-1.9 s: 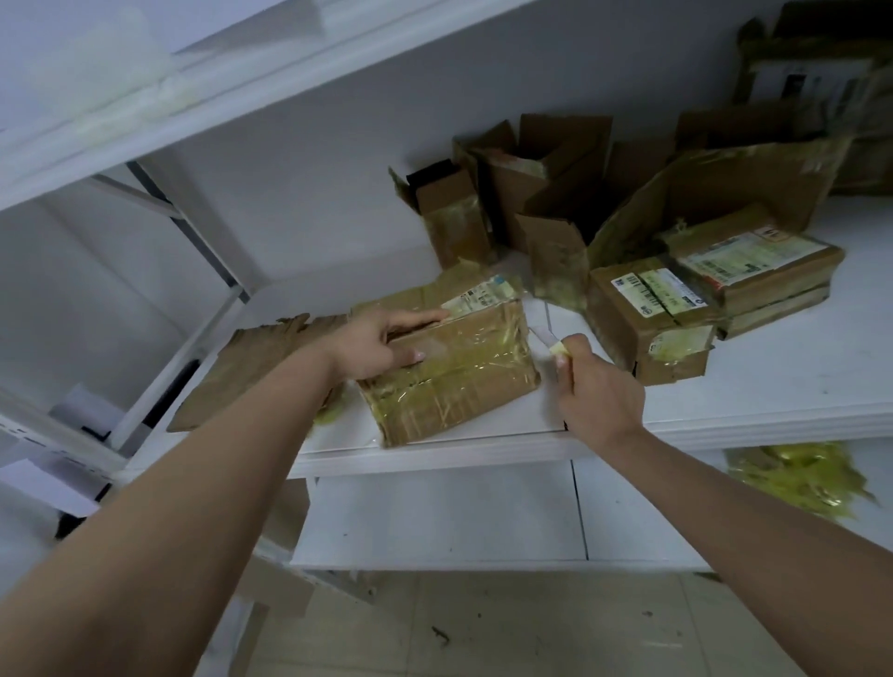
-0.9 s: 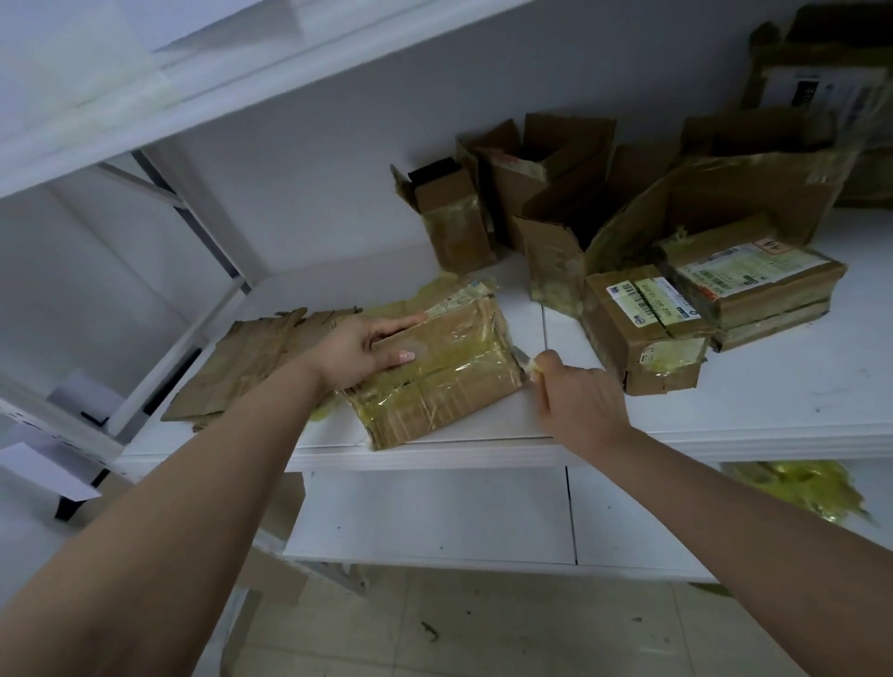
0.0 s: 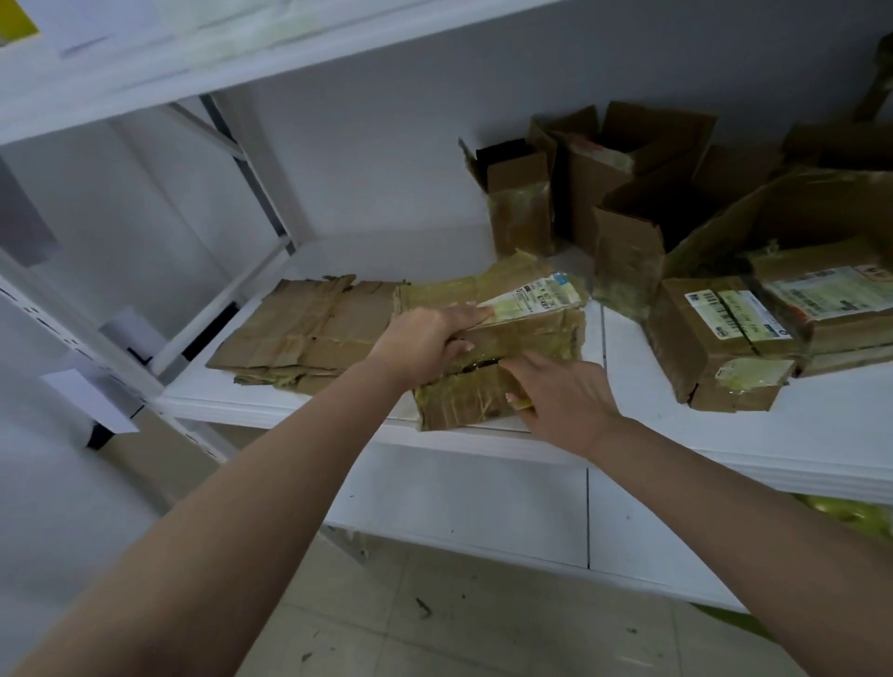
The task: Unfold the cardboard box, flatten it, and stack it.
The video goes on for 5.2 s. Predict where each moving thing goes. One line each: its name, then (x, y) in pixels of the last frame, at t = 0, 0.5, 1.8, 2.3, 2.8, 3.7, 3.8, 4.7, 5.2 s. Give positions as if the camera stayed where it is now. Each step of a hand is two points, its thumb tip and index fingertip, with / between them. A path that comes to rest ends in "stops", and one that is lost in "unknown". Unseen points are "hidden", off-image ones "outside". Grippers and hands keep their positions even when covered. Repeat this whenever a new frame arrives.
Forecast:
taped cardboard box with shipping label: (491, 336) (493, 343) (495, 359) (504, 358) (494, 359) (498, 360) (497, 358) (447, 393) (465, 402)
yellow utility knife: (516, 403) (514, 426) hidden (614, 281) (583, 305) (582, 338) (598, 337) (565, 377) (559, 380)
left hand: (466, 338)/(489, 303) (470, 343)/(489, 300) (443, 387)/(436, 324) (432, 314)/(403, 276) (473, 345)/(422, 316) (453, 366)/(416, 292) (436, 370)/(390, 272) (358, 398)/(377, 409) (418, 420)/(386, 369)
right hand: (509, 393)/(500, 362) (499, 406)/(505, 397) (547, 377)/(540, 301) (567, 275)/(616, 240) (545, 299)/(567, 280) (548, 348)/(568, 276) (570, 349)/(593, 258) (553, 402)/(545, 392) (520, 415)/(536, 414)

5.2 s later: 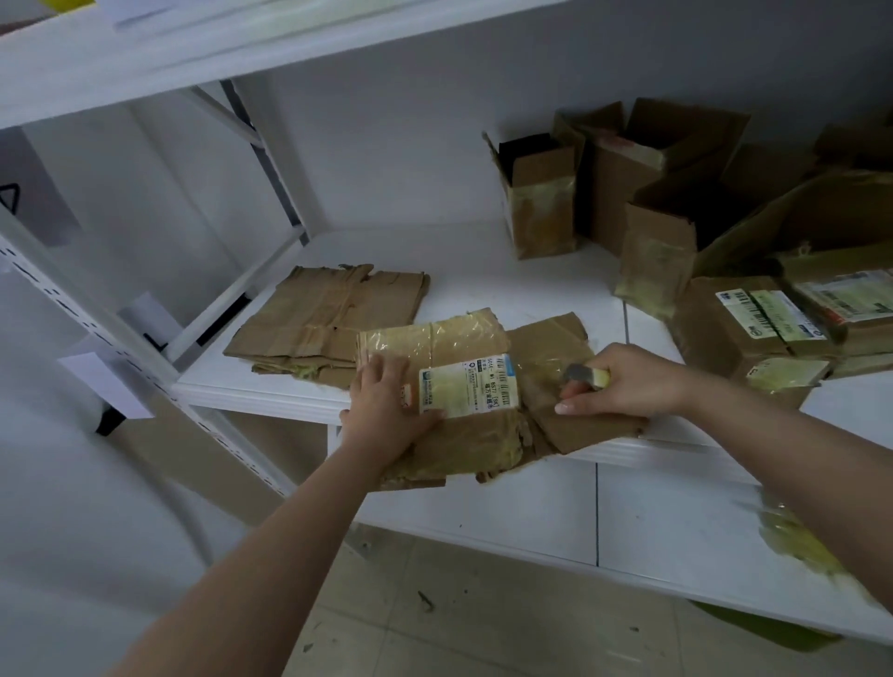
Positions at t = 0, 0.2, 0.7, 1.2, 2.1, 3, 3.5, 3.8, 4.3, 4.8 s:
taped cardboard box with shipping label: (491, 395) (499, 387) (534, 390) (548, 386) (534, 389) (546, 389) (553, 395) (559, 392) (414, 274) (287, 278)
yellow utility knife: (592, 375) (603, 348) (626, 351) (654, 337) (569, 405) (608, 363) (637, 355) (637, 340) (519, 231) (390, 257)
left hand: (441, 412)/(409, 361) (456, 395)/(433, 347) (449, 376)/(390, 345) (458, 368)/(411, 335) (561, 413)/(542, 356) (511, 388)/(467, 354) (469, 408)/(408, 405) (477, 397)/(414, 363) (344, 293)/(277, 259) (245, 281)/(202, 249)
right hand: (553, 409)/(565, 409) (571, 368)/(574, 365) (583, 367)/(634, 366) (620, 352)/(669, 351) (556, 407)/(546, 349) (602, 363)/(587, 324) (641, 368)/(653, 348) (653, 364)/(652, 344) (527, 251)/(524, 216) (388, 273)/(395, 244)

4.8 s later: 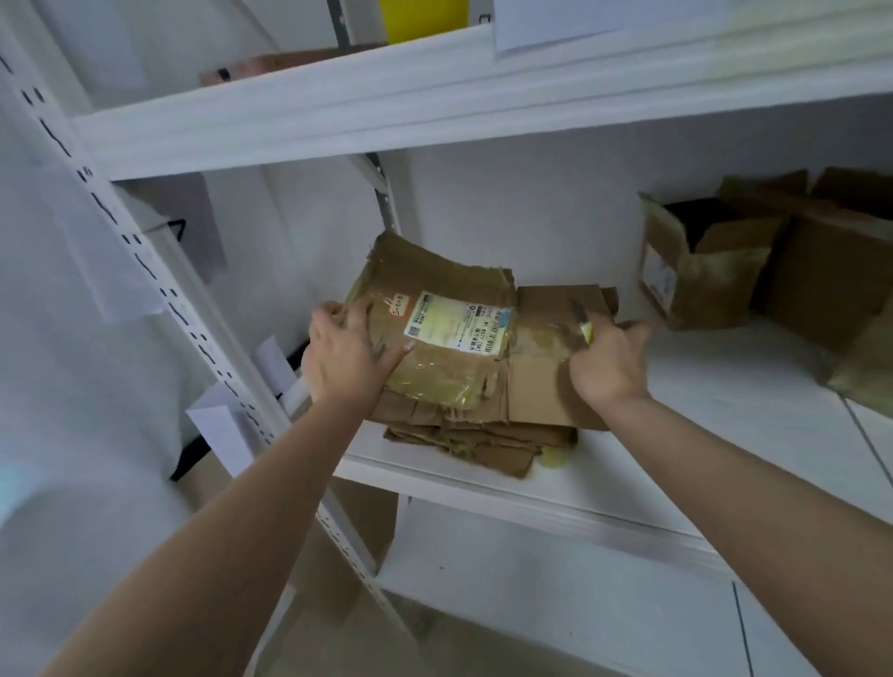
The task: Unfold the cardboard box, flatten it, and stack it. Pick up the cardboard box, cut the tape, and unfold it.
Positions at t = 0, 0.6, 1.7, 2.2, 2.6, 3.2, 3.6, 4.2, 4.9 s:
taped cardboard box with shipping label: (481, 345) (499, 370) (488, 392) (492, 397) (492, 392) (462, 378) stops
small cardboard box with yellow tape: (705, 265) (705, 265) (705, 265) (705, 265) (705, 265) (703, 268) (708, 278) (789, 401) (735, 443)
yellow utility knife: (585, 327) (521, 363) (506, 381) (506, 398) (639, 343) (829, 363) (874, 346) outside outside
left hand: (410, 340)/(364, 300) (459, 375)/(421, 324) (483, 375)/(476, 340) (486, 390)/(482, 353) (514, 406)/(482, 355) (717, 290)/(716, 261) (738, 277)/(736, 253) (793, 383)/(844, 362) outside/(887, 386)
right hand: (587, 345)/(587, 310) (512, 354)/(517, 321) (487, 373)/(502, 348) (493, 394)/(506, 357) (604, 346)/(585, 353) (813, 358)/(804, 352) (847, 343)/(834, 360) outside outside

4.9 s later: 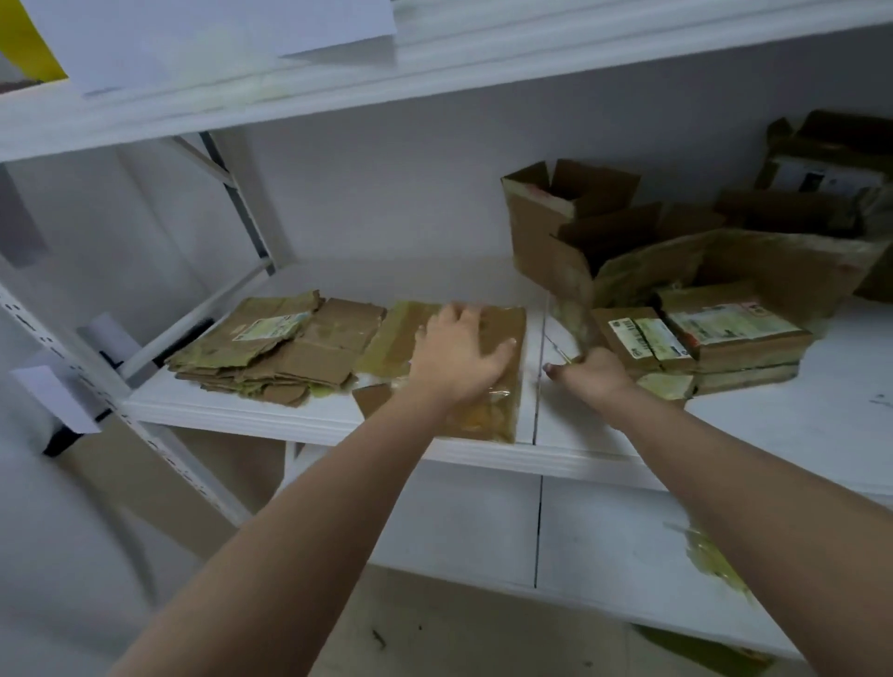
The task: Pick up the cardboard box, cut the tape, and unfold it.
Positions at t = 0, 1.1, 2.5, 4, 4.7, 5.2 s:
yellow utility knife: (565, 357) (540, 358) (521, 442) (514, 433) (511, 432) (525, 451)
left hand: (512, 341)/(480, 307) (497, 382)/(491, 324) (490, 354)/(484, 330) (483, 353)/(477, 329) (484, 354)/(477, 328) (504, 358)/(482, 330)
right hand: (545, 364)/(565, 375) (546, 364)/(533, 375) (522, 448)/(522, 469) (512, 435)/(521, 441) (511, 436)/(518, 435) (526, 461)/(539, 464)

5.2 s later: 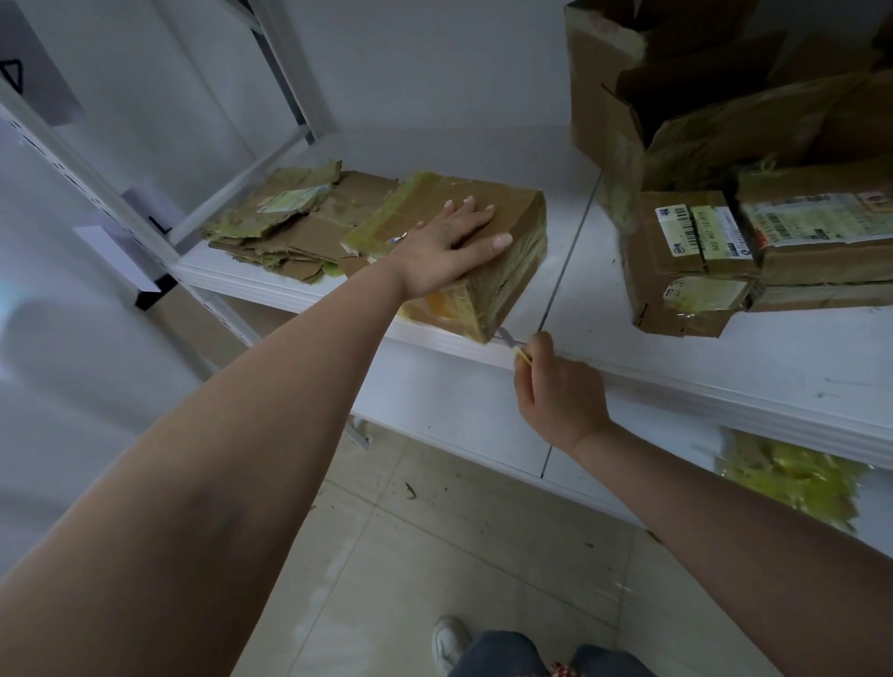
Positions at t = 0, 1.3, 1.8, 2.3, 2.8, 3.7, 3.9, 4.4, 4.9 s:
small cardboard box with yellow tape: (455, 253) (499, 246) (501, 246) (502, 247) (495, 247) (501, 249) (502, 264) (495, 263) (493, 262)
yellow utility knife: (519, 350) (601, 286) (595, 298) (590, 307) (603, 320) (528, 344) (540, 376) (549, 292) (549, 287)
left hand: (504, 245)/(492, 212) (506, 265)/(520, 221) (507, 267)/(523, 221) (510, 270)/(522, 221) (479, 282)/(486, 219) (492, 273)/(501, 222) (487, 276)/(496, 222) (469, 325)/(480, 224) (461, 315)/(456, 243)
right hand: (518, 361)/(531, 365) (607, 291)/(607, 294) (606, 305)/(606, 300) (612, 326)/(602, 311) (599, 320)/(606, 319) (518, 338)/(509, 325) (542, 379)/(525, 366) (546, 307)/(550, 259) (547, 307)/(544, 249)

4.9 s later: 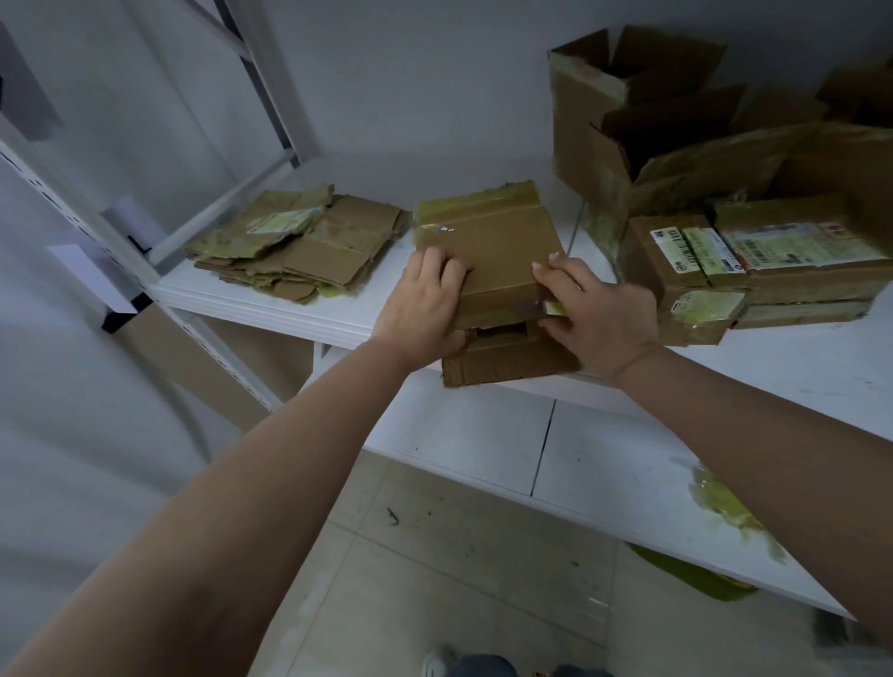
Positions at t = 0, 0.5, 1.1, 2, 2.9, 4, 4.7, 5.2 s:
small cardboard box with yellow tape: (495, 283) (498, 283) (499, 282) (481, 284) (476, 285) (463, 317) (471, 302) (476, 277)
yellow utility knife: (548, 307) (594, 243) (554, 274) (579, 298) (534, 244) (489, 313) (547, 278) (539, 246)
left hand: (464, 334)/(459, 265) (465, 268)/(440, 241) (501, 302)/(454, 262) (419, 362)/(419, 256) (442, 230)/(417, 230) (472, 324)/(453, 284) (442, 304)/(383, 284) (445, 286)/(381, 244)
right hand: (547, 326)/(544, 271) (548, 257)/(590, 226) (508, 292)/(549, 258) (569, 305)/(544, 261) (531, 244)/(521, 215) (484, 311)/(481, 272) (539, 276)/(542, 272) (545, 265)/(549, 242)

